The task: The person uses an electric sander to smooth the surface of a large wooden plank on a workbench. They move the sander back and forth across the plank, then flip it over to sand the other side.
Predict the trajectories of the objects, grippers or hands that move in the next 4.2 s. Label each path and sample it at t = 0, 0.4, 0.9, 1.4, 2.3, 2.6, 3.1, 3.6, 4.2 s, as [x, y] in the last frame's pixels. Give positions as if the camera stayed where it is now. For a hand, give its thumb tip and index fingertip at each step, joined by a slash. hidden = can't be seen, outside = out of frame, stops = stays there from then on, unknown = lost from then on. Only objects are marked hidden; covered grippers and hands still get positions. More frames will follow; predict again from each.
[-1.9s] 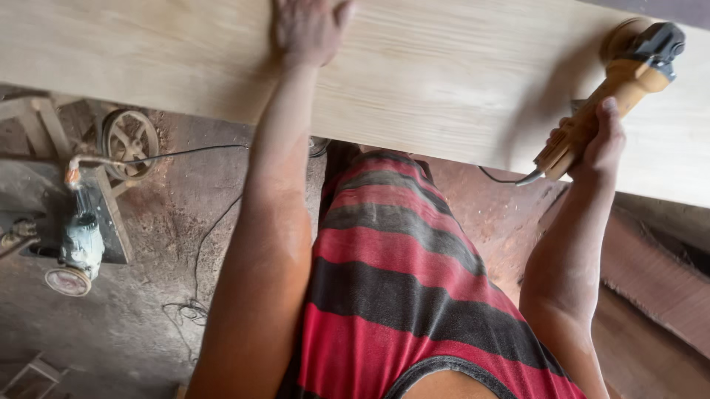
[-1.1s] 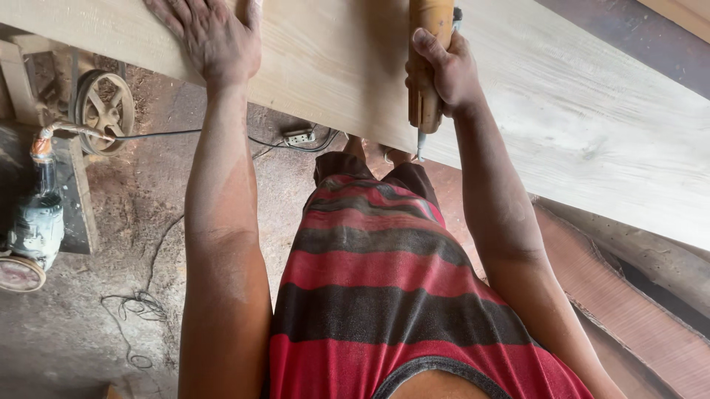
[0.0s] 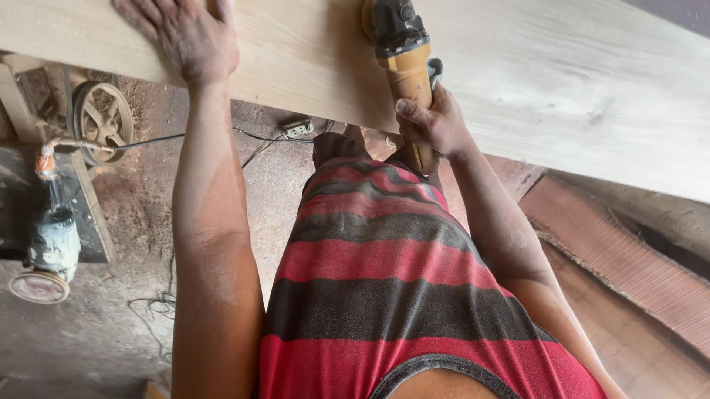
yellow and black electric sander: [407, 72] [484, 87] [521, 94] [509, 94] [439, 54] [543, 77] [462, 31] [566, 68] [638, 109]
left hand: outside outside outside outside outside outside outside [461, 75]/[447, 21] [427, 59]/[407, 6]
right hand: [405, 107]/[411, 96] [472, 109]/[474, 104] [505, 113]/[496, 107] [496, 113]/[490, 110] [433, 82]/[436, 80] [529, 91]/[516, 88] [453, 52]/[455, 62] [558, 70]/[549, 73] [643, 97]/[620, 101]

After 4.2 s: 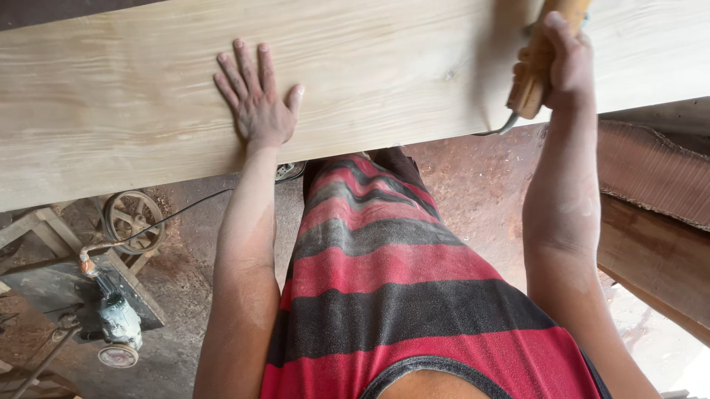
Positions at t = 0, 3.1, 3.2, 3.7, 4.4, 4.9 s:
yellow and black electric sander: [555, 31] [291, 108] [291, 104] [453, 88] [330, 123] [450, 112]
left hand: [300, 80]/[260, 42] [134, 107]/[118, 101] [129, 102]/[98, 90] [129, 98]/[88, 83] [125, 93]/[74, 64] [125, 97]/[76, 73]
right hand: [549, 19]/[535, 29] [290, 133]/[300, 123] [289, 124]/[300, 114] [446, 95]/[439, 99] [327, 148]/[341, 136] [441, 131]/[444, 130]

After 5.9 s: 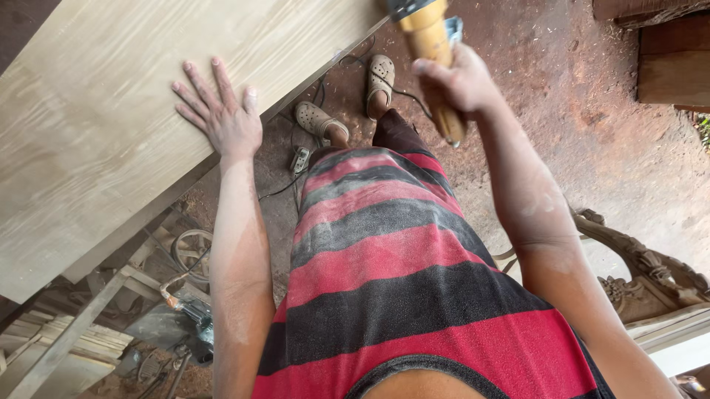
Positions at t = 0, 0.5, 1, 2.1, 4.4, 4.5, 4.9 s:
yellow and black electric sander: [429, 44] [539, 32] [421, 64] [446, 38] [253, 146] [237, 152] [281, 85]
left hand: [249, 85]/[213, 58] [214, 93]/[175, 75] [243, 123]/[205, 105] [251, 82]/[206, 70] unknown
right hand: [418, 67]/[426, 60] [537, 12]/[533, 9] [414, 89]/[424, 80] [439, 66]/[446, 60] [264, 171]/[270, 152] [249, 176]/[256, 153] [278, 105]/[289, 93]

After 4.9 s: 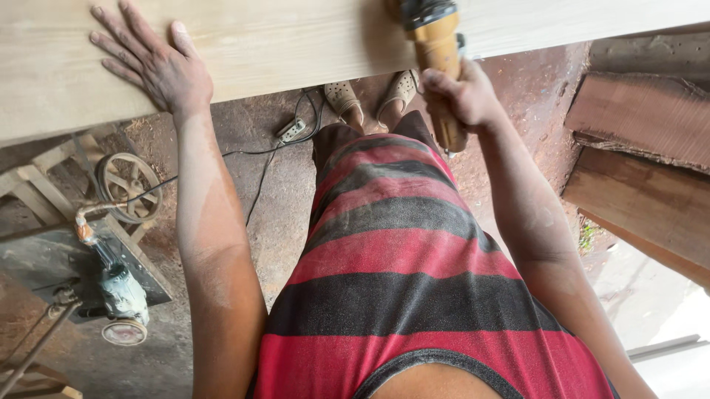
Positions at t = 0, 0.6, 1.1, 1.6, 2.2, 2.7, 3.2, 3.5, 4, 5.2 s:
yellow and black electric sander: [437, 53] [440, 42] [432, 37] [418, 30] [532, 37] [565, 47] [675, 50] outside [681, 79] outside
left hand: [175, 17]/[118, 0] outside outside outside outside outside outside outside outside outside
right hand: [429, 71]/[432, 64] [431, 69]/[431, 63] [425, 61]/[427, 55] [416, 61]/[419, 60] [521, 56]/[520, 56] [555, 69]/[555, 63] [661, 64]/[650, 66] outside [668, 94]/[659, 88] outside/[694, 73]

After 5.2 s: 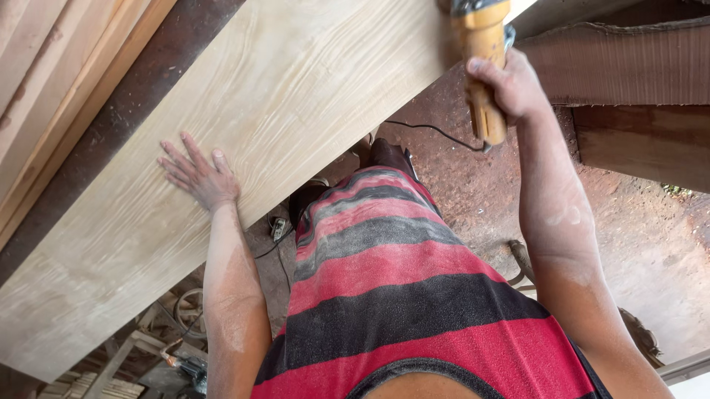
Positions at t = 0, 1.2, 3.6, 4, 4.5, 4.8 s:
yellow and black electric sander: [484, 42] [389, 22] [228, 171] [226, 152] [223, 213] [244, 192]
left hand: [216, 150]/[180, 132] [224, 157]/[190, 144] [190, 235]/[171, 237] [222, 214]/[178, 230] [207, 255]/[169, 262] [199, 255]/[159, 267]
right hand: [476, 59]/[479, 59] [384, 38]/[391, 37] [229, 185]/[239, 172] [232, 172]/[253, 157] [229, 227]/[235, 214] [252, 208]/[261, 197]

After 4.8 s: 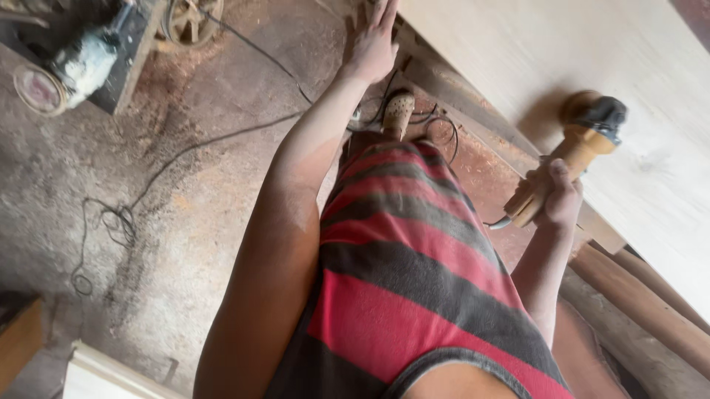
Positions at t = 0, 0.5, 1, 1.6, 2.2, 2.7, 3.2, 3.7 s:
yellow and black electric sander: [572, 155] [577, 190] [508, 194] [536, 194] [549, 223] [533, 203] [554, 231] [524, 184]
large pale wooden plank: [599, 89] [599, 89] [527, 82] [558, 81] [554, 107] [534, 117] [509, 96] [509, 96]
left hand: [397, 44]/outside [403, 40]/outside outside outside outside [481, 18]/[454, 26] outside/[463, 1] [544, 29]/outside
right hand: [556, 166]/[550, 165] [564, 190]/[547, 191] [490, 197]/[492, 184] [518, 206]/[516, 197] [531, 229]/[528, 225] [515, 212]/[517, 206] [538, 233]/[536, 228] [506, 196]/[513, 190]

